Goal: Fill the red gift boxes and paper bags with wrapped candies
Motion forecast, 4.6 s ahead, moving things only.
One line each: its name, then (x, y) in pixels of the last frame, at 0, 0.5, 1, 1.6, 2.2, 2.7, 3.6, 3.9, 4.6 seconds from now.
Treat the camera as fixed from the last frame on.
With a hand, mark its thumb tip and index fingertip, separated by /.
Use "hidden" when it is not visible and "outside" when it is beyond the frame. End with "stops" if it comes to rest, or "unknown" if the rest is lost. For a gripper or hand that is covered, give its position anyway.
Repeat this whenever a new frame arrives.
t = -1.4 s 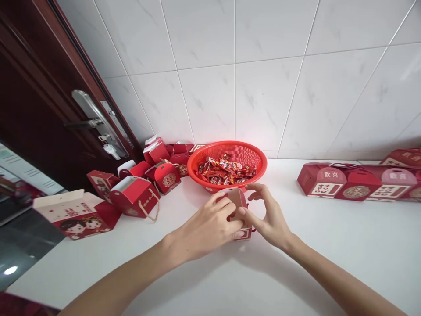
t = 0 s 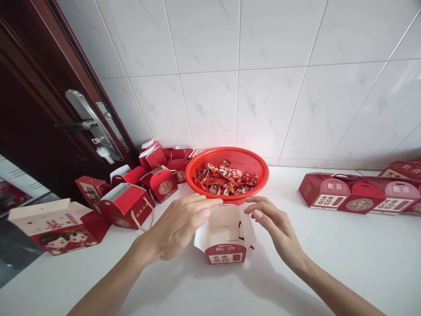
left hand: (207, 206)/(225, 205) (212, 155)/(214, 176) (220, 169)/(215, 169) (229, 166)/(231, 167) (222, 160)/(227, 159) unknown
right hand: (254, 209)/(245, 217) (245, 162)/(245, 172) (241, 172)/(240, 175) stops

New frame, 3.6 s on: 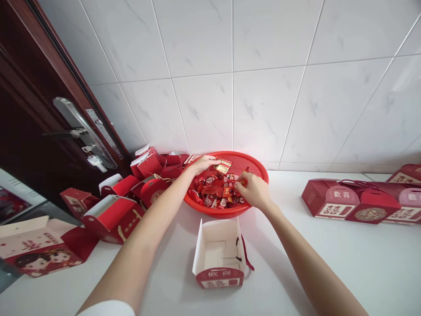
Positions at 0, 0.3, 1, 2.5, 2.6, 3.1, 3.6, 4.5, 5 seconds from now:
left hand: (225, 163)/(221, 165) (212, 174)/(208, 172) (209, 174)/(212, 171) (220, 172)/(217, 173) (216, 178)/(212, 176) (221, 179)/(215, 175) (218, 172)/(215, 171) (221, 185)/(223, 181) (234, 190)/(232, 188)
right hand: (239, 183)/(238, 185) (239, 183)/(238, 185) (239, 183)/(238, 186) (238, 175)/(242, 174) (239, 175)/(242, 174) (240, 176)/(243, 174) (240, 176)/(242, 176) (240, 176)/(242, 176) (242, 174)/(246, 173)

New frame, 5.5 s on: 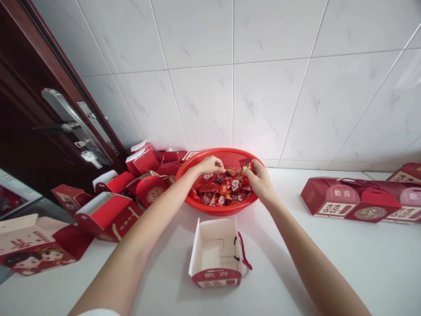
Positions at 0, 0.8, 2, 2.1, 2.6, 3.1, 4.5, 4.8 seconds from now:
left hand: (225, 173)/(223, 172) (217, 193)/(221, 188) (213, 197)/(218, 194) (213, 197)/(216, 194) (219, 176)/(218, 178) (233, 187)/(235, 183) (231, 183)/(221, 184) (227, 192)/(223, 188)

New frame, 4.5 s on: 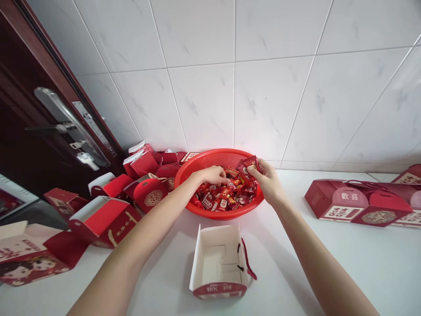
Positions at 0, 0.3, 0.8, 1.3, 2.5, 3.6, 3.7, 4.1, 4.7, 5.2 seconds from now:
left hand: (233, 185)/(223, 187) (229, 195)/(225, 190) (232, 175)/(232, 172) (222, 179)/(225, 183) (228, 176)/(233, 176) (207, 162)/(210, 155) (211, 165)/(216, 159) (219, 197)/(222, 192) (225, 192)/(227, 191) (220, 174)/(222, 177)

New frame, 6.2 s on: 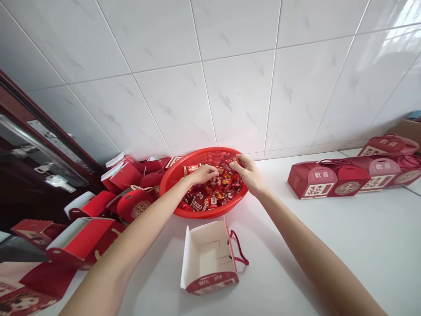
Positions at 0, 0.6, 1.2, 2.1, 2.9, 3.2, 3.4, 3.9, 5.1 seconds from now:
bunch of red wrapped candies: (230, 162) (230, 163) (234, 159) (236, 158) (231, 159) (231, 160) (231, 160) (229, 162) (211, 170)
orange-red wrapped candy: hidden hidden hidden hidden hidden hidden (210, 185) (211, 168) (191, 182)
left hand: (218, 173)/(218, 179) (213, 179)/(221, 175) (214, 178)/(222, 170) (221, 160)/(220, 149) (218, 168)/(225, 160) (202, 190)/(211, 189) (205, 196)/(207, 191) (217, 170)/(214, 163) (201, 188)/(199, 173)
right hand: (229, 163)/(229, 161) (229, 162)/(229, 162) (235, 157)/(234, 156) (238, 156)/(241, 154) (236, 156)/(236, 154) (235, 156)/(236, 155) (235, 157)/(236, 156) (234, 155)/(235, 155) (217, 164)/(217, 161)

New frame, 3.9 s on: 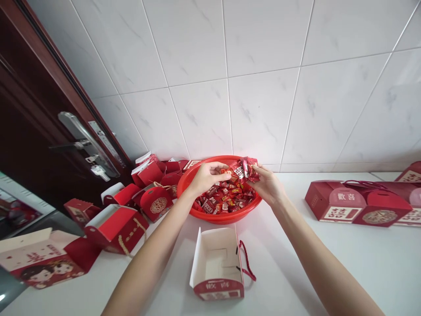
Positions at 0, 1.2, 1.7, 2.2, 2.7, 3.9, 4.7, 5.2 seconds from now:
bunch of red wrapped candies: (245, 170) (229, 176) (230, 175) (229, 175) (228, 176) (231, 175) (236, 175) (235, 196)
orange-red wrapped candy: (227, 175) (209, 185) (208, 187) (207, 187) (209, 188) (209, 194) (217, 193) (216, 188)
left hand: (233, 177)/(229, 170) (218, 192)/(217, 177) (216, 191)/(214, 183) (215, 190)/(213, 184) (218, 190)/(217, 183) (211, 187)/(211, 183) (209, 183)/(213, 181) (208, 182)/(211, 178)
right hand: (250, 165)/(252, 164) (235, 171)/(235, 168) (238, 170)/(235, 167) (237, 170)/(236, 167) (236, 171)/(234, 167) (238, 171)/(238, 171) (239, 170)/(245, 158) (226, 182)/(223, 187)

